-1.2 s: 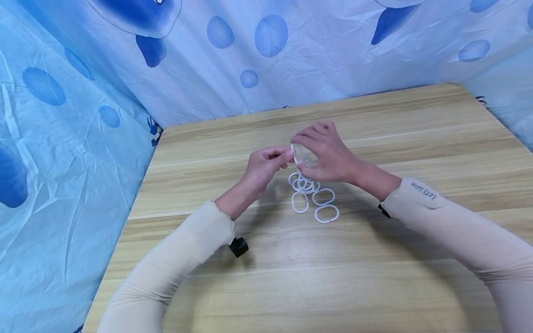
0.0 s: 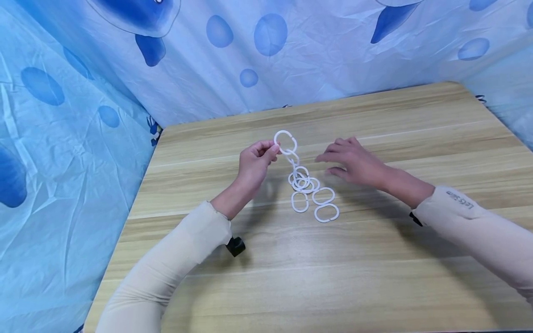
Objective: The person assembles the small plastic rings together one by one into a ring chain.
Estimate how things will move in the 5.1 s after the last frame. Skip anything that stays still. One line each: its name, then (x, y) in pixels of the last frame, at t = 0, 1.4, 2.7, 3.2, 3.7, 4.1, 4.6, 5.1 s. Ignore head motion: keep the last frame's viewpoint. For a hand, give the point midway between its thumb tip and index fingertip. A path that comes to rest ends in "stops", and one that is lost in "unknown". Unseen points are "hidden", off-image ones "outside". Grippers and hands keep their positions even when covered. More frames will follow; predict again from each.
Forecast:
white plastic ring: (286, 142) (284, 144) (285, 144) (291, 148) (295, 151) (299, 154) stops
white plastic ring: (323, 195) (322, 196) (335, 164) (330, 149) (321, 145) (314, 144) (314, 146) (310, 154)
left hand: (274, 144) (274, 146) (275, 146) (280, 150) (285, 154) (288, 156) (289, 156) (292, 157)
right hand: (318, 168) (318, 199) (331, 158) (329, 140) (322, 136) (315, 135) (315, 136) (309, 144)

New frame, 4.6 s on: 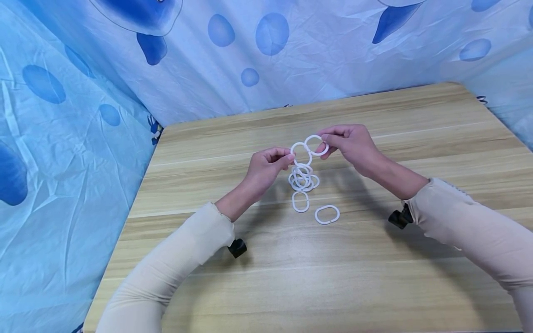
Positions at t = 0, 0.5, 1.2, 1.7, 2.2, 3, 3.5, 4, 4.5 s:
white plastic ring: (316, 145) (311, 154) (309, 155) (311, 167) (306, 159) (293, 148) stops
left hand: (290, 155) (293, 156) (297, 159) (297, 171) (291, 160) (280, 150) stops
right hand: (316, 135) (311, 144) (308, 147) (306, 157) (316, 156) (323, 206) (319, 217) (320, 215) (320, 211)

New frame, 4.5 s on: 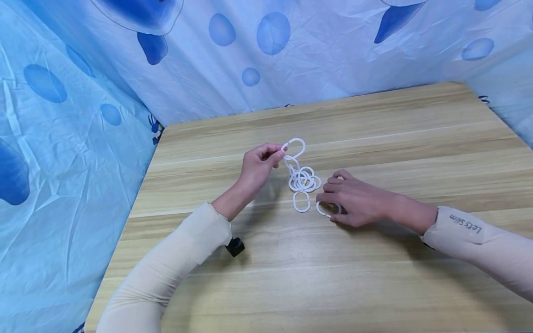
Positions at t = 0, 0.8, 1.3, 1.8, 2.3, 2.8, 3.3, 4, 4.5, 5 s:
white plastic ring chain: (302, 176) (303, 178) (305, 179) (304, 179) (304, 180) (302, 182) (304, 181) (302, 178) (292, 171) (292, 171)
white plastic ring: (294, 148) (298, 153) (304, 159) (306, 163) (306, 165) hidden hidden hidden hidden hidden
white plastic ring: (328, 208) (331, 170) (324, 154) (314, 153) (311, 156) (308, 167) (309, 165) (296, 153) (286, 143) (285, 143)
left hand: (281, 150) (285, 154) (292, 160) (295, 165) (295, 166) (286, 158) (294, 165) (285, 157) (279, 150) (279, 150)
right hand: (322, 212) (325, 169) (317, 155) (306, 153) (303, 157) (301, 170) (300, 168) (309, 155) (300, 201) (294, 207)

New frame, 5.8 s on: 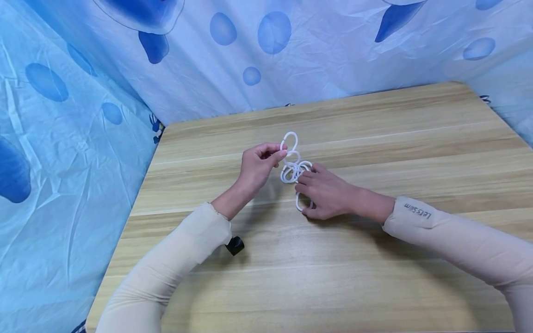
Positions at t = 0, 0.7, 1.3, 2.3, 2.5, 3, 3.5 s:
white plastic ring: (289, 143) (294, 150) (303, 160) hidden hidden hidden hidden
white plastic ring: (304, 202) (313, 175) (311, 149) (301, 160) (301, 158) (299, 158) (290, 154)
left hand: (282, 150) (286, 155) (296, 166) (298, 166) (296, 159) (294, 154) (282, 155)
right hand: (297, 203) (305, 174) (307, 150) (297, 159) (298, 157) (296, 157) (306, 148)

